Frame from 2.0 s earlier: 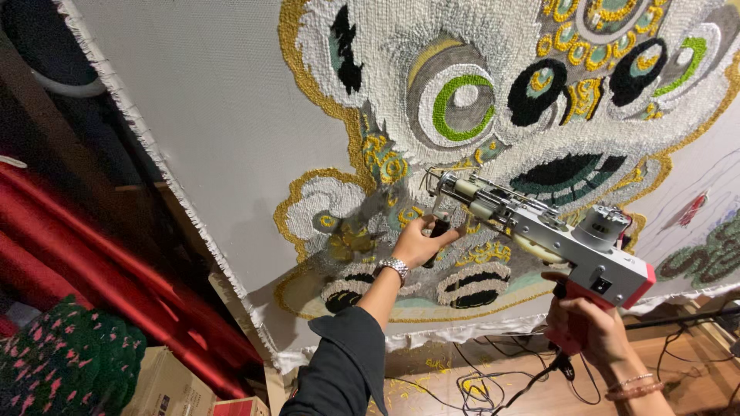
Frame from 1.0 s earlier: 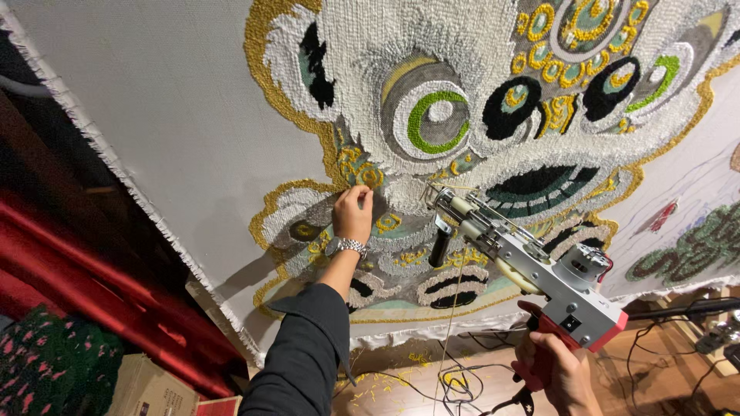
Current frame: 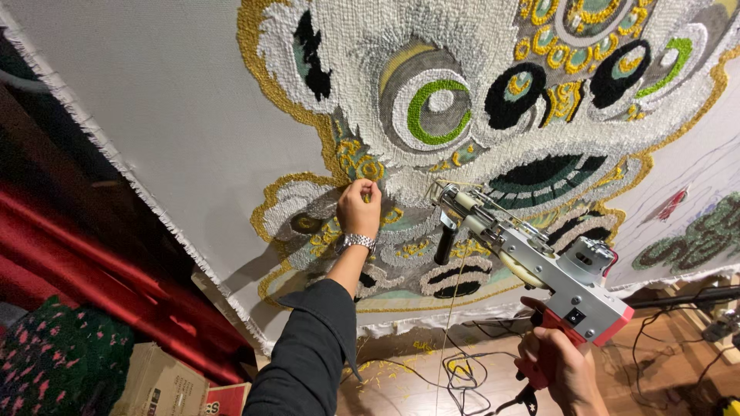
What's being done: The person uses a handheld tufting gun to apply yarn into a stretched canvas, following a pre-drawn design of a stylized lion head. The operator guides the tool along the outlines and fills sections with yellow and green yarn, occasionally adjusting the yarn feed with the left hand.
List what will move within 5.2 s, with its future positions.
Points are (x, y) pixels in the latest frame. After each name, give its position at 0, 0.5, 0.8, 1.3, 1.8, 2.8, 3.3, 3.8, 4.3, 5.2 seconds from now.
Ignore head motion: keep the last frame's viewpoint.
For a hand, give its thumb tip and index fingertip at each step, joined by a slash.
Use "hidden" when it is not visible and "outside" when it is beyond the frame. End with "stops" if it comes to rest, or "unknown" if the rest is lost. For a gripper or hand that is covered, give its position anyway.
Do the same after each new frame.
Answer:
silver and red tufting gun: (535, 262) (538, 265) (539, 273) (571, 286) (649, 325) (633, 351) (719, 381) outside outside (688, 397)
strand of yellow yarn: (451, 310) (463, 309) (457, 307) (467, 334) hidden hidden hidden hidden hidden hidden
left hand: (374, 183)/(370, 186) (397, 211)/(394, 218) (449, 255)/(434, 238) (481, 264)/(482, 265) (523, 330)/(531, 314) (503, 352)/(508, 342) (561, 379)/(553, 378) outside outside (566, 407)/(564, 399)
right hand: (541, 332)/(526, 306) (540, 331)/(525, 309) (550, 338)/(542, 333) (600, 334)/(575, 335) (712, 374)/(695, 388) (724, 409)/outside outside outside outside outside

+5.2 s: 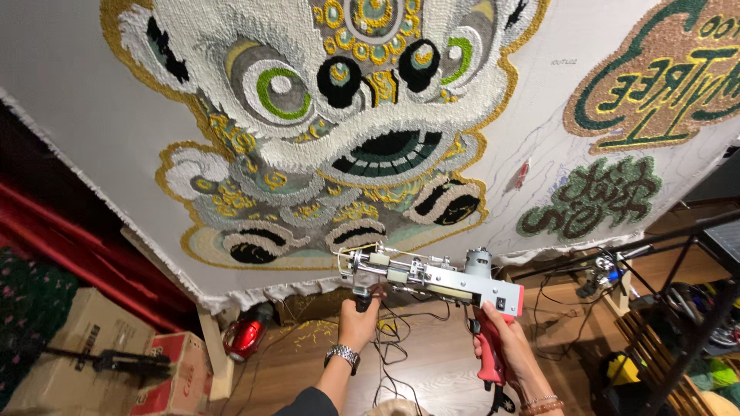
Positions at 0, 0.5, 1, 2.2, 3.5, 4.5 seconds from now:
silver and red tufting gun: (450, 282) (430, 279) (422, 303) (454, 301) (460, 224) (480, 234)
strand of yellow yarn: hidden hidden hidden (386, 348) (399, 288) (423, 269)
left hand: (378, 297)/(383, 295) (369, 286)/(371, 285) (366, 309)/(371, 299) (390, 302)/(394, 301) (401, 231)/(404, 229) (432, 230)/(435, 231)
right hand: (488, 305)/(479, 322) (460, 301)/(453, 317) (449, 324)/(442, 332) (487, 334)/(483, 331) (482, 260)/(479, 258) (494, 260)/(489, 264)

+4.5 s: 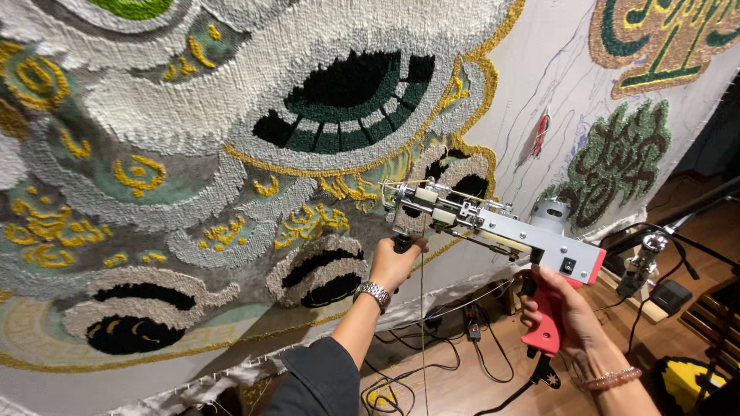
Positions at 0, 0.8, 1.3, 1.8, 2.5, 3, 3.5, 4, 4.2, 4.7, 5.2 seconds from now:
silver and red tufting gun: (504, 231) (499, 231) (496, 241) (490, 245) (482, 243) (473, 229) (469, 226) (476, 227) (484, 229) stops
strand of yellow yarn: (422, 312) (425, 307) (420, 313) (417, 315) (411, 315) (410, 304) (409, 304) stops
left hand: (421, 243)/(425, 245) (427, 246)/(426, 245) (422, 253)/(422, 252) (418, 247)/(415, 255) (411, 250)/(409, 254) (400, 244)/(404, 241) (397, 241)/(402, 240) (407, 237)/(403, 232) (405, 245)/(416, 236) (403, 249)/(406, 250) (406, 250)/(402, 251)
right hand: (544, 270)/(531, 279) (525, 278)/(515, 275) (514, 295)/(499, 288) (510, 302)/(494, 295) (502, 298)/(485, 294) (497, 284)/(500, 294) (493, 281)/(492, 286) (499, 284)/(502, 288) (507, 287)/(492, 282) (500, 281)/(485, 276) (504, 283)/(486, 278)

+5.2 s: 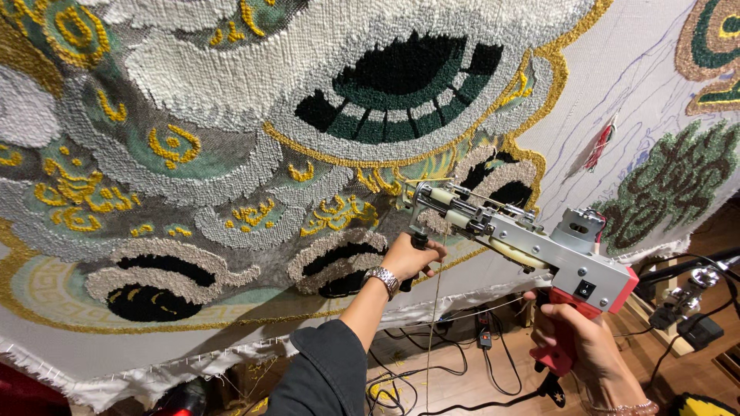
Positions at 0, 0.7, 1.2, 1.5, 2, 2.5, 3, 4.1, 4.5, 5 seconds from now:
silver and red tufting gun: (528, 243) (521, 235) (502, 225) (485, 216) (465, 213) (463, 213) (464, 212) (469, 217) (470, 214) (477, 218)
strand of yellow yarn: (434, 318) (431, 312) (424, 302) (427, 292) (398, 279) (414, 284) hidden (426, 330) (419, 291) (427, 287)
left hand: (438, 253)/(433, 254) (435, 246)/(441, 244) (428, 228)/(428, 230) (419, 218)/(414, 222) (402, 202)/(390, 223) (399, 201)/(388, 221) (397, 198)/(387, 216) (392, 199)/(381, 217) (390, 198)/(379, 219) (398, 203)/(385, 221)
right hand: (548, 307)/(525, 297) (539, 300)/(519, 289) (514, 287)/(512, 285) (498, 282)/(488, 271) (478, 273)/(483, 255) (474, 271)/(480, 260) (469, 268)/(476, 258) (458, 278)/(449, 271) (457, 276)/(452, 275) (468, 279)/(456, 268)

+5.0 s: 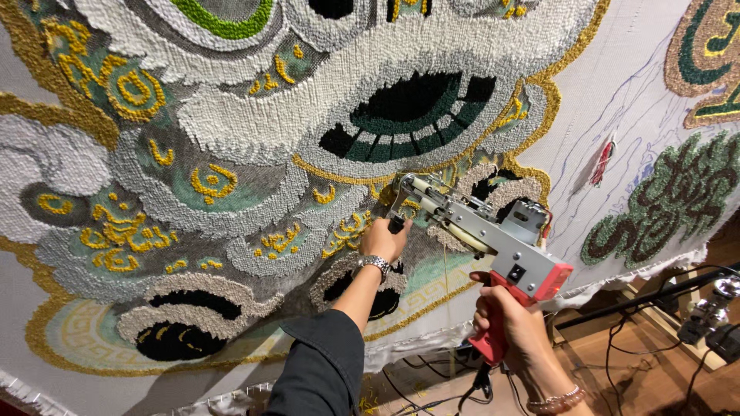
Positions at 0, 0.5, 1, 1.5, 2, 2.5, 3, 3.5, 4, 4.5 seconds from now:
silver and red tufting gun: (488, 232) (540, 252) (550, 262) (576, 258) (476, 236) (482, 294) (504, 273) (599, 258) (619, 241) (615, 230)
strand of yellow yarn: (446, 300) (465, 326) (470, 331) (480, 314) (455, 297) (653, 198) (451, 324) (474, 316) (521, 296) (511, 293)
left hand: (412, 222)/(400, 240) (468, 255)/(468, 252) (471, 261)/(473, 263) (482, 255)/(483, 259) (398, 246)/(403, 246) (402, 286)/(400, 290) (425, 275)/(423, 269) (504, 251)/(504, 252) (525, 242)/(523, 244) (518, 232)/(516, 236)
right hand: (486, 289)/(473, 279) (569, 320)/(547, 311) (589, 328)/(566, 322) (467, 373)/(482, 386) (528, 294)/(536, 298) (689, 103)/(695, 88) (633, 298)/(590, 271) (624, 310)/(623, 322) (643, 286)/(634, 291) (636, 273)/(621, 283)

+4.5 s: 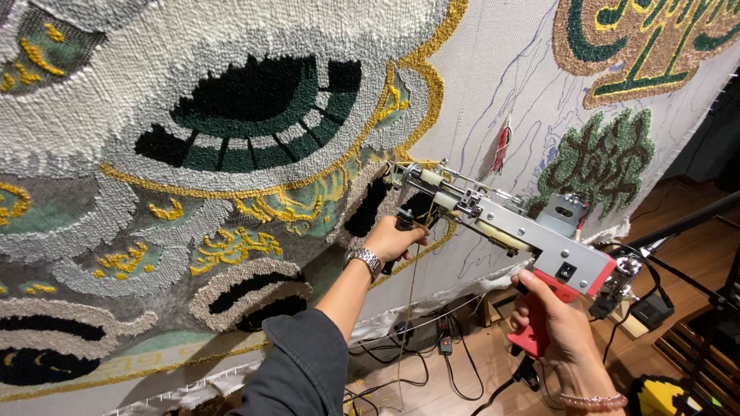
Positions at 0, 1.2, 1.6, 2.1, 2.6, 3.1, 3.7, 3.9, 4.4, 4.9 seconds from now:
silver and red tufting gun: (512, 225) (466, 199) (466, 197) (456, 199) (452, 204) (449, 207) (487, 210) (521, 220) (530, 226) (510, 227)
strand of yellow yarn: (409, 300) (402, 279) (398, 278) hidden hidden hidden hidden (378, 297) (411, 305) (393, 304)
left hand: (423, 231)/(424, 234) (394, 202)/(384, 211) (391, 193)/(383, 209) (392, 188)/(382, 202) (380, 186)/(391, 191) (380, 180)/(389, 195) (415, 204)/(419, 203) (429, 218)/(437, 222) (431, 226)/(437, 228) (418, 238)/(417, 244)
right hand: (524, 275)/(514, 284) (465, 247)/(458, 253) (457, 238)/(454, 252) (452, 247)/(460, 263) (474, 254)/(485, 250) (482, 257)/(487, 243) (505, 263)/(517, 240) (545, 274)/(531, 258) (546, 290)/(536, 275) (530, 290)/(525, 282)

